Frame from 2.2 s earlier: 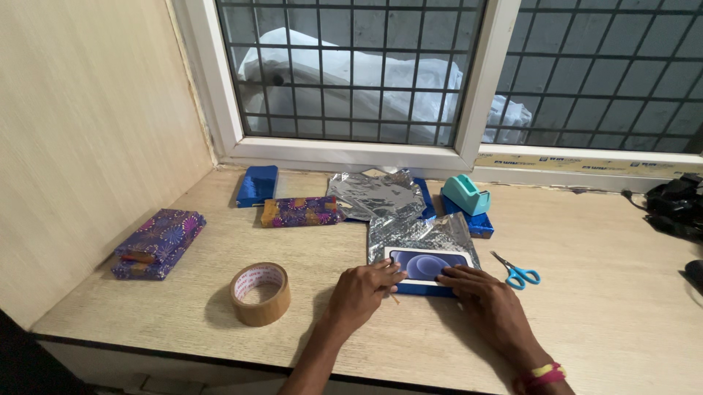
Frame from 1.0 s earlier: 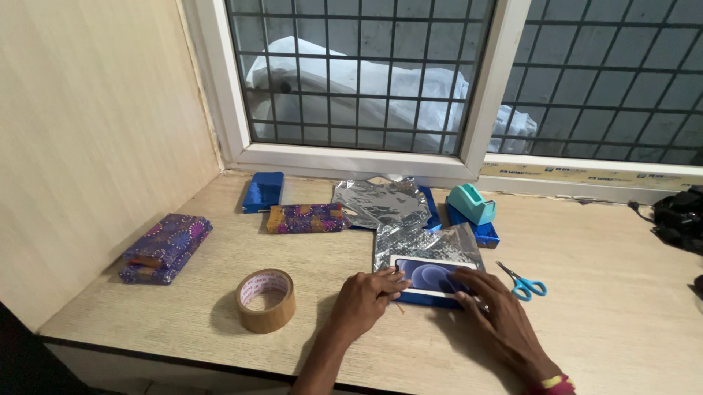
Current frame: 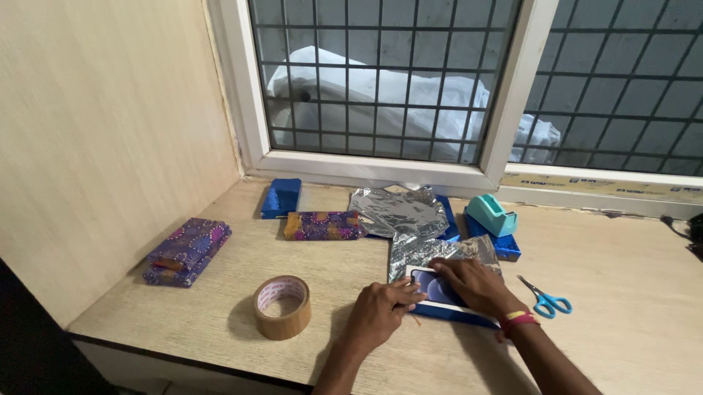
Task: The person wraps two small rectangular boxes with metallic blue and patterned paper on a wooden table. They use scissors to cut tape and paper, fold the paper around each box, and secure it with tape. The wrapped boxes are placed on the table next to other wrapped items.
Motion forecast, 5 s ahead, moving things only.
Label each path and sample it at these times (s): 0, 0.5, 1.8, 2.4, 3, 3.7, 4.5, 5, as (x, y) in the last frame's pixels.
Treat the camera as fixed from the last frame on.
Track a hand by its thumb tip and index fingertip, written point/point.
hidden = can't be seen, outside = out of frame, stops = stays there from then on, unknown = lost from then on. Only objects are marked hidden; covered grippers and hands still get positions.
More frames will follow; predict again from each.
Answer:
brown packing tape roll: (282, 307) (282, 307) (282, 307) (281, 303) (374, 289) (385, 284) (403, 275) (397, 264)
silver and blue foil wrapping sheet: (439, 253) (439, 253) (434, 258) (462, 268) stops
left hand: (413, 307)/(426, 297) (412, 306)/(425, 300) (410, 305)/(423, 298) (313, 312)/(304, 282) (347, 275)/(363, 276) (377, 268)/(382, 276) (412, 299)/(389, 279) (388, 284)/(392, 265)
right hand: (444, 268)/(434, 265) (441, 266)/(432, 267) (444, 275)/(433, 252) (445, 275)/(435, 267) (454, 265)/(452, 261) (426, 286)/(424, 279) (414, 287)/(416, 269) (405, 292)/(409, 280)

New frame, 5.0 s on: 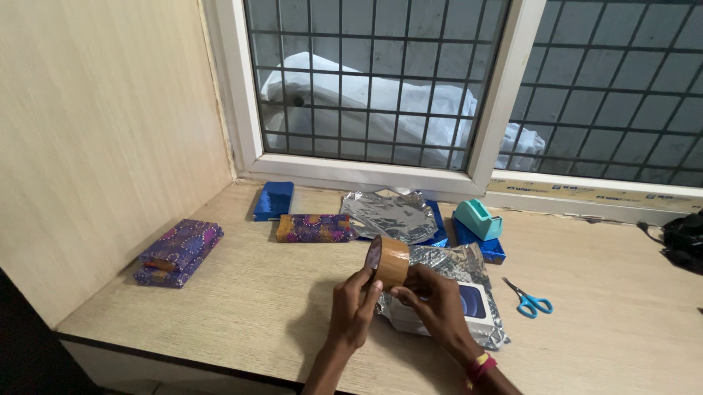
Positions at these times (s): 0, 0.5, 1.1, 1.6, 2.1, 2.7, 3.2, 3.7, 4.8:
left hand: (379, 282)/(383, 265) (371, 281)/(365, 300) (372, 285)/(373, 299) (373, 283)/(369, 300) (373, 289)/(373, 299) (375, 289)/(379, 295) (381, 296)/(385, 289) (380, 297)/(387, 275) (384, 293)/(382, 272)
right hand: (395, 291)/(399, 279) (392, 299)/(396, 284) (392, 300)/(394, 284) (392, 301)/(393, 286) (392, 300)/(393, 283) (391, 302)/(393, 286) (391, 303)/(393, 288) (389, 303)/(391, 284) (409, 280)/(410, 277)

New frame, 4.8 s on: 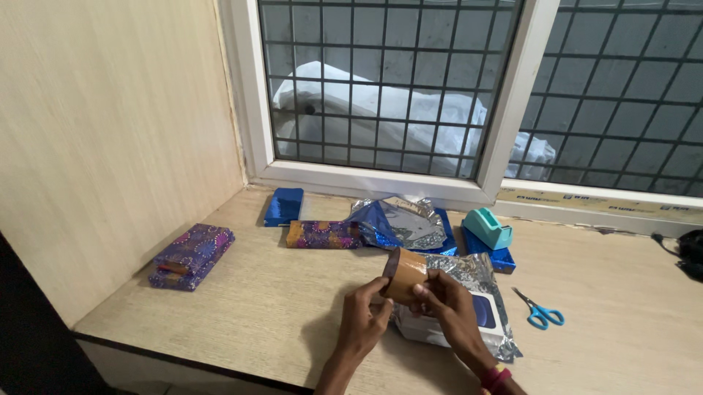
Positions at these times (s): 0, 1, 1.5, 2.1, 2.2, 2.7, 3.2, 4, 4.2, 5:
left hand: (390, 299)/(388, 278) (388, 298)/(387, 276) (390, 301)/(388, 271) (397, 302)/(400, 293) (399, 303)/(402, 301) (400, 305)/(397, 316) (398, 305)/(402, 301) (396, 300)/(400, 302) (397, 303)/(403, 298) (400, 305)/(403, 295)

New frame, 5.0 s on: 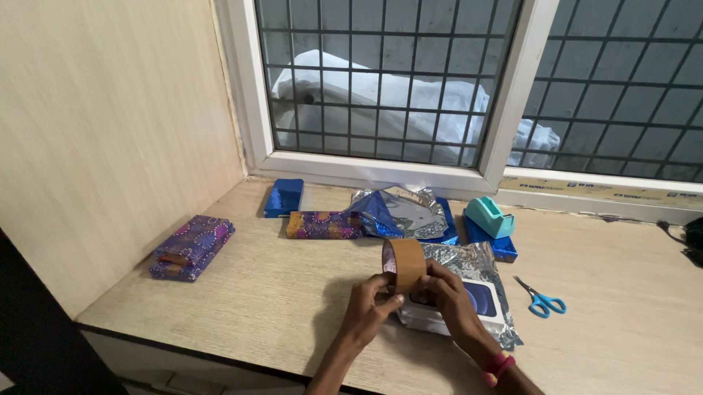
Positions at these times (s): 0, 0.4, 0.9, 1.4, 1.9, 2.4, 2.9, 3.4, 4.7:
left hand: (401, 298)/(404, 287) (402, 296)/(406, 294) (404, 294)/(404, 297) (405, 296)/(403, 302) (393, 292)/(401, 274) (392, 293)/(401, 275) (393, 286)/(393, 268) (393, 285)/(394, 265) (393, 285)/(393, 276)
right hand: (425, 279)/(408, 270) (421, 286)/(411, 275) (422, 282)/(408, 269) (421, 288)/(410, 261) (411, 296)/(404, 271) (415, 285)/(406, 271) (410, 289)/(406, 273) (414, 285)/(410, 264) (418, 284)/(407, 268)

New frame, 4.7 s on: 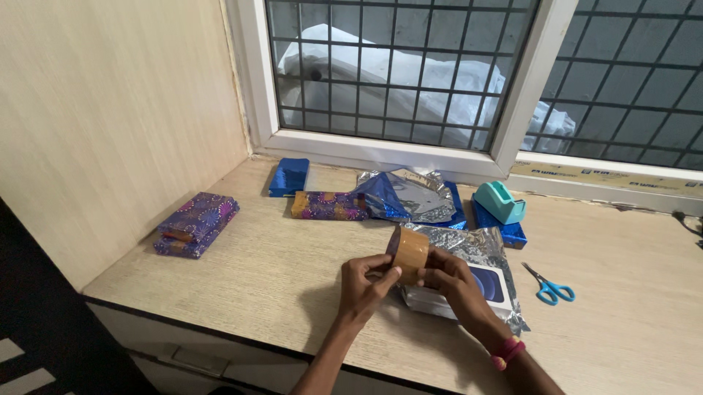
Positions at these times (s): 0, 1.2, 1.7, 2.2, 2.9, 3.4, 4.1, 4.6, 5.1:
left hand: (398, 271)/(397, 262) (412, 281)/(405, 278) (414, 284)/(407, 279) (414, 284)/(406, 282) (415, 285)/(407, 283) (414, 284)/(407, 280) (414, 285)/(408, 280) (406, 274)/(401, 268) (406, 272)/(397, 265)
right hand: (423, 270)/(412, 254) (432, 265)/(413, 247) (431, 264)/(411, 251) (435, 267)/(412, 247) (434, 266)/(412, 249) (436, 267)/(413, 250) (435, 267)/(414, 250) (427, 263)/(427, 246) (428, 262)/(427, 252)

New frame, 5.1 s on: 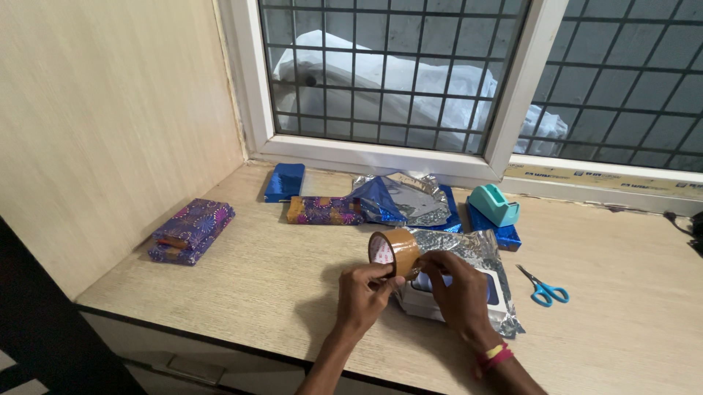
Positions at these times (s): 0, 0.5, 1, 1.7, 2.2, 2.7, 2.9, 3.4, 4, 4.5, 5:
brown packing tape roll: (394, 253) (393, 256) (398, 265) (392, 262) (390, 260) (391, 262) (388, 262) (384, 264) (386, 261) (375, 261) (379, 260)
left hand: (403, 276)/(394, 269) (406, 279)/(398, 276) (398, 274)/(393, 269) (391, 268)/(384, 266) (395, 271)/(385, 263) (400, 271)/(387, 266) (397, 271)/(386, 269) (402, 266)/(383, 264) (393, 269)/(387, 254) (384, 263)/(376, 245) (388, 263)/(394, 250)
right hand: (425, 266)/(424, 256) (425, 268)/(423, 263) (420, 274)/(418, 270) (413, 277)/(418, 267) (401, 283)/(409, 258) (411, 275)/(413, 266) (411, 276)/(412, 268) (416, 267)/(414, 268) (418, 268)/(415, 263) (411, 273)/(408, 275) (426, 259)/(423, 257)

